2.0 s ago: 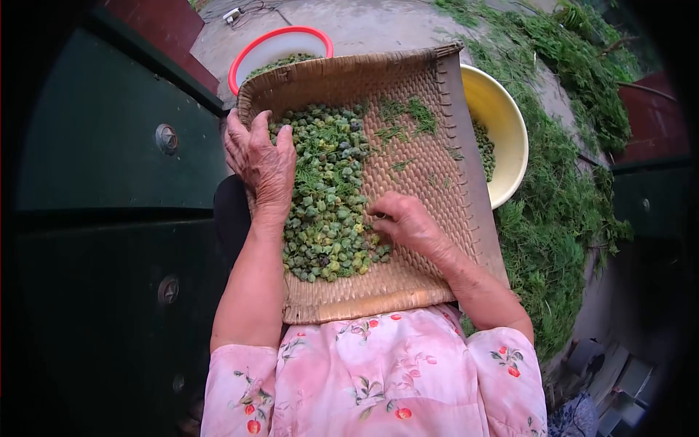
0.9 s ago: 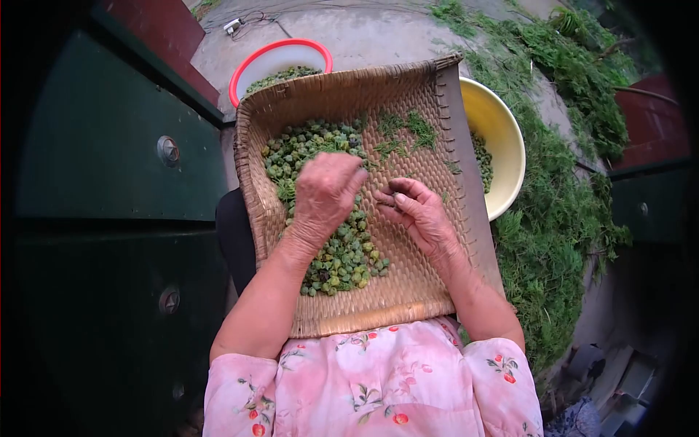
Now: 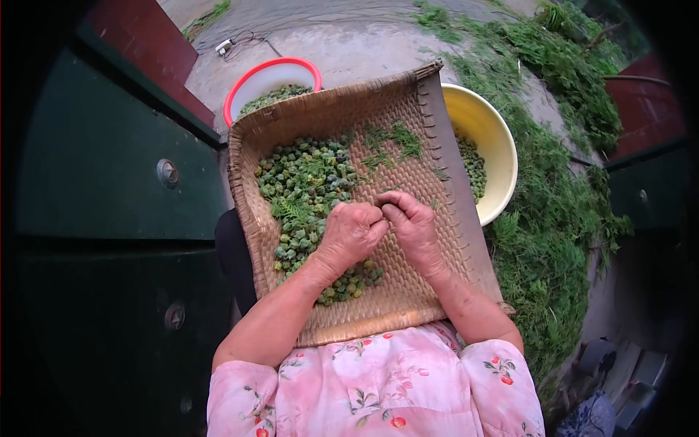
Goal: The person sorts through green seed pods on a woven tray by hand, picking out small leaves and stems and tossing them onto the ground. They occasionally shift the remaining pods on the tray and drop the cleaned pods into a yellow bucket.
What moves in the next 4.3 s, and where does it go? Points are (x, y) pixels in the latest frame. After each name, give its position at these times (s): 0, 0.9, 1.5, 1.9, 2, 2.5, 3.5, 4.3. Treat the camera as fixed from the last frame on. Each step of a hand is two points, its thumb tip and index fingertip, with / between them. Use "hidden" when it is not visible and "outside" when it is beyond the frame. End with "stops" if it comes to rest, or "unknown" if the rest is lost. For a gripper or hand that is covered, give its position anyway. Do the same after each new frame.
green seed pod with leafy stem: (380, 206) (384, 217) (473, 177) hidden hidden hidden hidden hidden
left hand: (384, 224)/(376, 222) (386, 224)/(378, 226) (385, 218)/(391, 205) (313, 169)/(306, 144) (275, 161)/(254, 137) (269, 168)/(251, 153) (269, 169)/(257, 157) (270, 169)/(258, 157)
right hand: (387, 207)/(381, 200) (389, 215)/(382, 214) (478, 175)/(474, 168) (483, 172)/(477, 166) (438, 190)/(432, 188) (380, 211)/(373, 204) (365, 233)/(360, 219) (355, 240)/(346, 228)

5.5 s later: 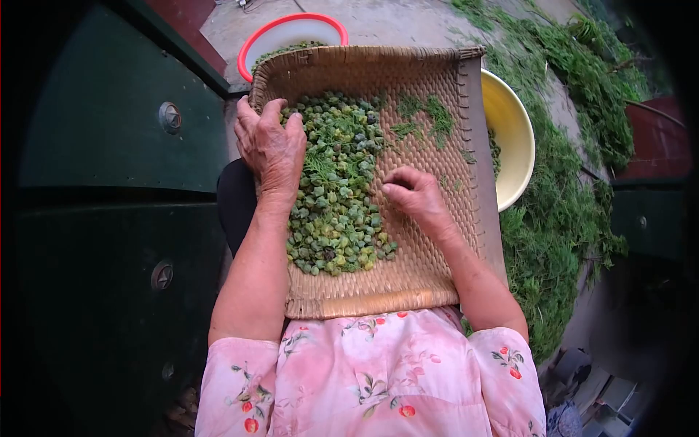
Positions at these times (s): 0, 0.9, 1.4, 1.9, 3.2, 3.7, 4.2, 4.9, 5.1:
small handful of green seed pods: hidden (379, 206) (430, 183) (479, 160) hidden hidden hidden hidden hidden
small handful of green seed pods: hidden hidden hidden hidden (416, 215) (406, 220) (395, 232) hidden hidden
right hand: (386, 189)/(389, 180) (375, 212)/(378, 202) (369, 207)/(372, 197) (469, 160)/(472, 151) (434, 211)/(433, 201) (408, 226)/(406, 209) (405, 238)/(398, 223) (502, 171)/(510, 151) (415, 233)/(414, 198)

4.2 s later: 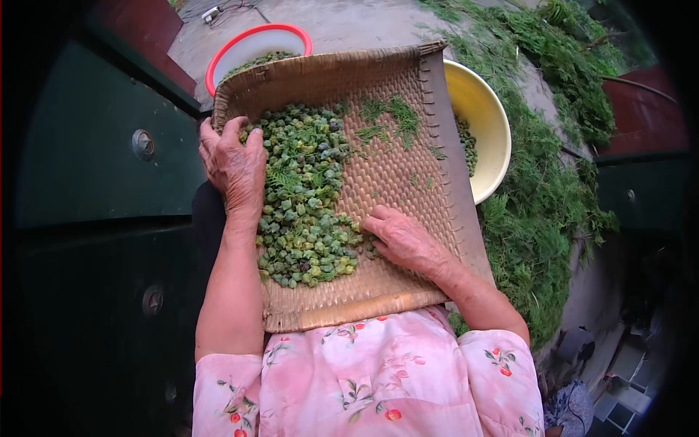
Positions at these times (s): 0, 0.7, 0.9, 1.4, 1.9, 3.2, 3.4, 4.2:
small handful of green seed pods: hidden (375, 247) (375, 247) (365, 247) (362, 250) (402, 270) (386, 280) hidden
right hand: (379, 243)/(370, 228) (472, 163)/(479, 142) (387, 237)/(382, 202) (367, 262)/(362, 235) (371, 264)/(363, 245) (398, 281)/(387, 275) (389, 288)/(377, 277) (380, 260)/(373, 256)

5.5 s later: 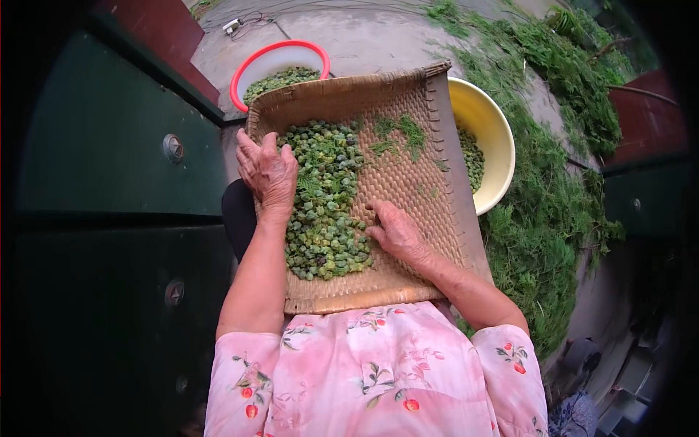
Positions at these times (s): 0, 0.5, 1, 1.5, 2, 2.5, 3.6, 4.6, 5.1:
left hand: (284, 148)/(271, 135) (282, 147)/(270, 133) (368, 204)/(359, 196) (339, 165)/(338, 158) (313, 153)/(309, 150) stops
right hand: (372, 231)/(371, 206) (372, 221)/(368, 204) (371, 207)/(384, 174) (379, 215)/(379, 195) (360, 226)/(355, 213) (366, 220)/(364, 207) (352, 226)/(354, 217) (391, 229)/(390, 220) (387, 220)/(385, 211)

